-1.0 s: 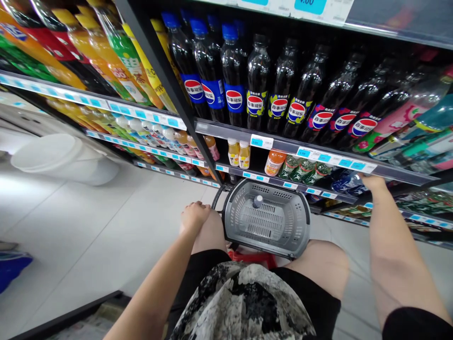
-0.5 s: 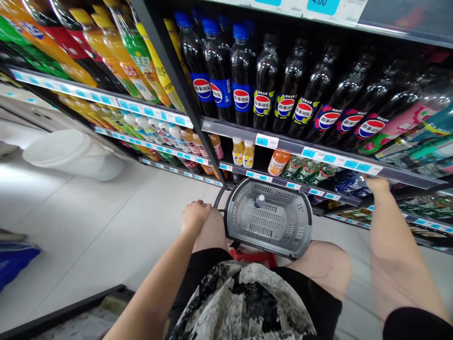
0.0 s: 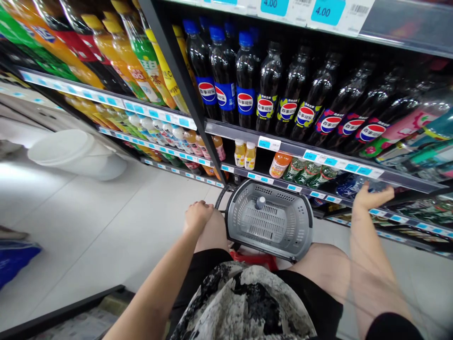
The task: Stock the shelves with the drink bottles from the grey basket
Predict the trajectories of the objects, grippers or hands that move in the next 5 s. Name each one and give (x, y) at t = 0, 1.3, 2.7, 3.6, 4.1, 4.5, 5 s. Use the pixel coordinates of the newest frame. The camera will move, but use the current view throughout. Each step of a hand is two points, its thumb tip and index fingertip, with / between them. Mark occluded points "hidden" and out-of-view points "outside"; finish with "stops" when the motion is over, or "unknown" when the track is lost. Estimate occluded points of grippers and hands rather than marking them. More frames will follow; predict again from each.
blue-labelled clear drink bottle with white cap: (260, 202) hidden (348, 192) (343, 184) stops

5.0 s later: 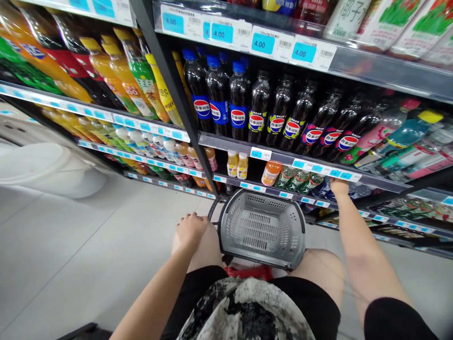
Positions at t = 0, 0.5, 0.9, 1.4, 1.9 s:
right hand: (332, 176)/(336, 173) (330, 178)/(336, 174) (329, 180)/(338, 177) (307, 249)/(316, 239) (325, 256)/(339, 258)

